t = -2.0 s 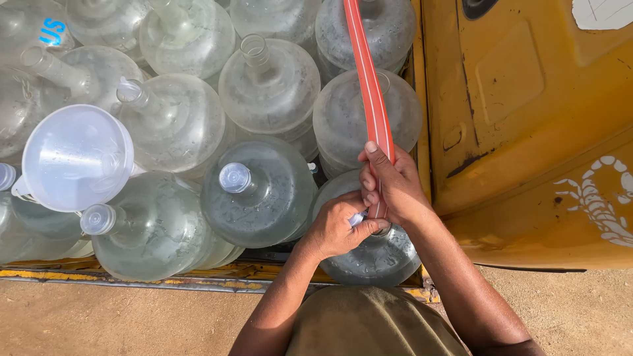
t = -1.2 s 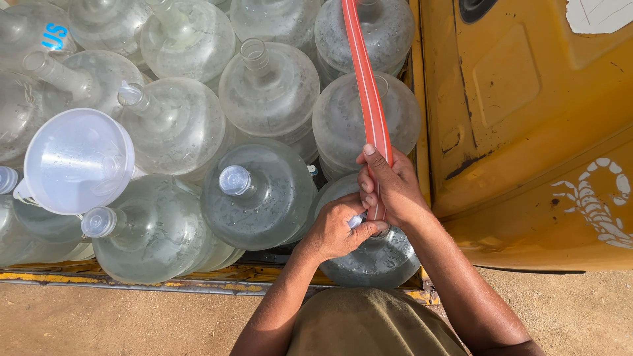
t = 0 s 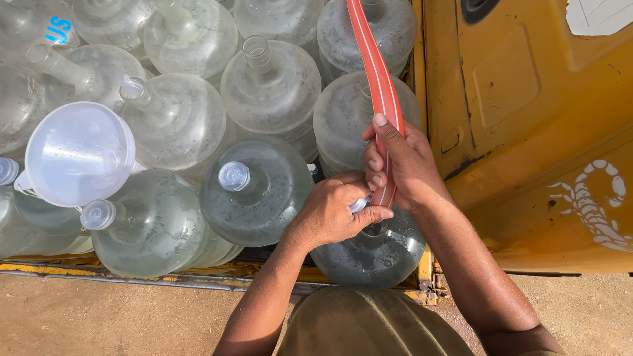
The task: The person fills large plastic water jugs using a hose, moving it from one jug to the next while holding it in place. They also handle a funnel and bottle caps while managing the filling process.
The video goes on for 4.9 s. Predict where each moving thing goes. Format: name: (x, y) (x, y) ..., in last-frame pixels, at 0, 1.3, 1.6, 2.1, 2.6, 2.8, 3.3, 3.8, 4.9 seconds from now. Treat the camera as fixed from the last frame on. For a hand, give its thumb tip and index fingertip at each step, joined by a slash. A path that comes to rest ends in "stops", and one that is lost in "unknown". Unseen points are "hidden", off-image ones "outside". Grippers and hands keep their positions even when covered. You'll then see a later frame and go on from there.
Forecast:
red hose with white stripes: (383, 97) outside outside (372, 29) (371, 49) (370, 52) outside outside outside
pale blue bottle cap: (359, 205) (372, 75) (346, 110) (371, 235) (371, 231) (370, 229) stops
left hand: (390, 218)/(374, 200) (402, 69)/(387, 60) (371, 92)/(358, 93) (391, 239)/(372, 210) (392, 228)/(382, 207) (388, 233)/(384, 214) (377, 90)/(367, 48) (385, 82)/(382, 67) (385, 69)/(385, 71)
right hand: (384, 117)/(370, 136) outside outside (357, 20)/(358, 39) (354, 15)/(356, 36) (355, 16)/(354, 38) outside/(371, 13) outside outside

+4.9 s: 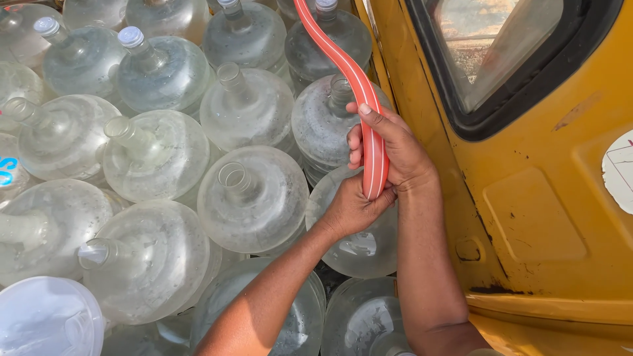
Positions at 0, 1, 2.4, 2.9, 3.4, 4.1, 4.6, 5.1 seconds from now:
red hose with white stripes: (362, 94) (353, 90) (354, 110) (357, 114) (364, 116) (354, 120) (354, 114) (354, 114)
pale blue bottle cap: hidden hidden hidden (80, 250) (78, 252) (39, 287) (64, 331) (64, 335)
white plastic funnel: (47, 320) (47, 320) (47, 320) (47, 320) (47, 320) (47, 320) (42, 339) (32, 344)
left hand: (393, 191)/(392, 190) (393, 194)/(387, 195) (275, 206)/(256, 167) (101, 250)/(84, 242) (102, 249)/(86, 248) (55, 278)/(37, 270) (82, 335)/(65, 328) (75, 339)/(66, 332)
right hand: (365, 105)/(348, 109) (346, 125)/(349, 116) (344, 137)/(353, 126) (337, 128)/(346, 127) (343, 121)/(350, 123) (343, 122)/(346, 127) (351, 120)/(354, 126) (350, 120)/(352, 127)

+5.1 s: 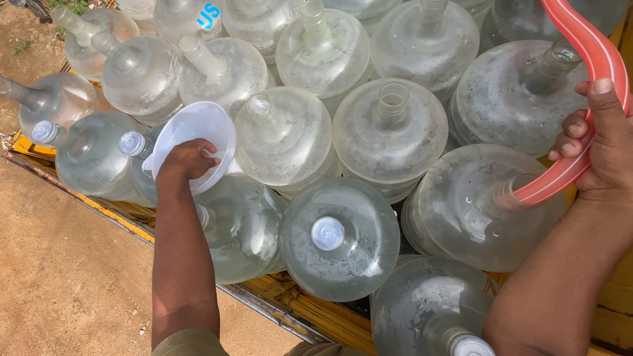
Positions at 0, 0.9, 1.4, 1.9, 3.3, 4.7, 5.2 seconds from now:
red hose with white stripes: (605, 74) (602, 70) (619, 68) outside outside outside (608, 30)
pale blue bottle cap: (210, 154) (186, 125) (365, 124) (528, 147) (561, 31) (387, 82) (399, 85)
white plastic funnel: (195, 146) (209, 146) stops
left hand: (215, 161)/(211, 153) (194, 122)/(188, 118) (379, 123)/(387, 89) (563, 161)/(570, 140) (602, 22)/(603, 9) (414, 79)/(407, 64) (345, 89)/(340, 57)
right hand: (601, 78)/(581, 93) (608, 77)/(585, 91) (611, 68)/(589, 81) outside/(614, 73) outside outside outside/(614, 1)

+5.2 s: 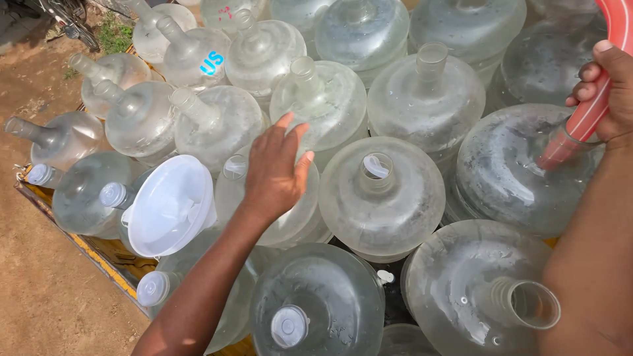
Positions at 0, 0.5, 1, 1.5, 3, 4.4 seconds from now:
red hose with white stripes: (598, 94) (591, 26) outside (626, 0) outside outside
pale blue bottle cap: (234, 168) (251, 123) (537, 89) (547, 92) (545, 95) (548, 98)
left hand: (310, 157)/(302, 127) (246, 122)/(245, 125) (562, 98)/(547, 64) (581, 102)/(574, 92) (576, 93)/(567, 87) (582, 93)/(571, 87)
right hand: (603, 56)/(600, 65) (578, 4)/(577, 4) (602, 11)/outside (606, 1)/outside (581, 0)/(584, 10) outside/(589, 15)

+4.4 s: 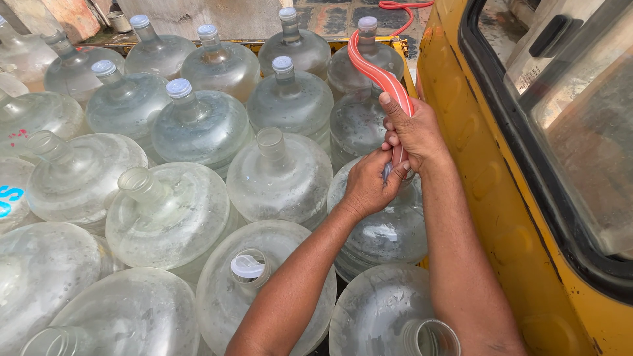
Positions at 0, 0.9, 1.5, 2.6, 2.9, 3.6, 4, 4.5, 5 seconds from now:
red hose with white stripes: (391, 87) (389, 87) (394, 85) (394, 100) (394, 109) (392, 115) (389, 108) stops
left hand: (407, 164)/(398, 159) (407, 165)/(398, 161) (409, 162)/(400, 156) (408, 163)/(401, 154) (405, 160)/(401, 152) (405, 162)/(400, 155) (405, 164)/(400, 153) (403, 162)/(399, 149) (401, 159)/(398, 142)
right hand: (383, 94)/(387, 109) (385, 95)/(387, 110) (391, 92)/(387, 99) (389, 109)/(387, 111) (406, 197)/(392, 158) (419, 110)/(399, 121) (373, 117)/(375, 118) (369, 113)/(375, 116) (372, 104)/(373, 114)

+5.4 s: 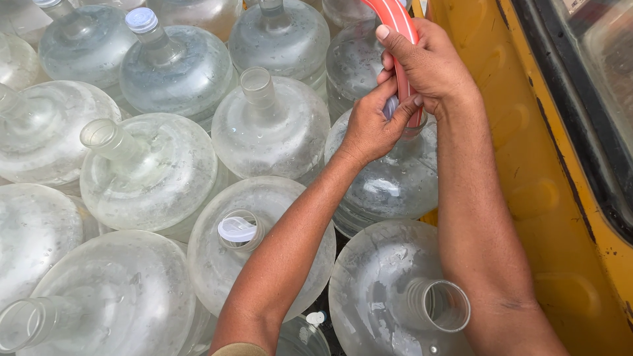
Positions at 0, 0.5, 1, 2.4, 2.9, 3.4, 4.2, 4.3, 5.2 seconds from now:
right hand: (382, 31)/(383, 38) (385, 36)/(381, 38) (389, 32)/(386, 37) (389, 38)/(389, 41) (389, 37)/(388, 41) (389, 38)/(388, 40) stops

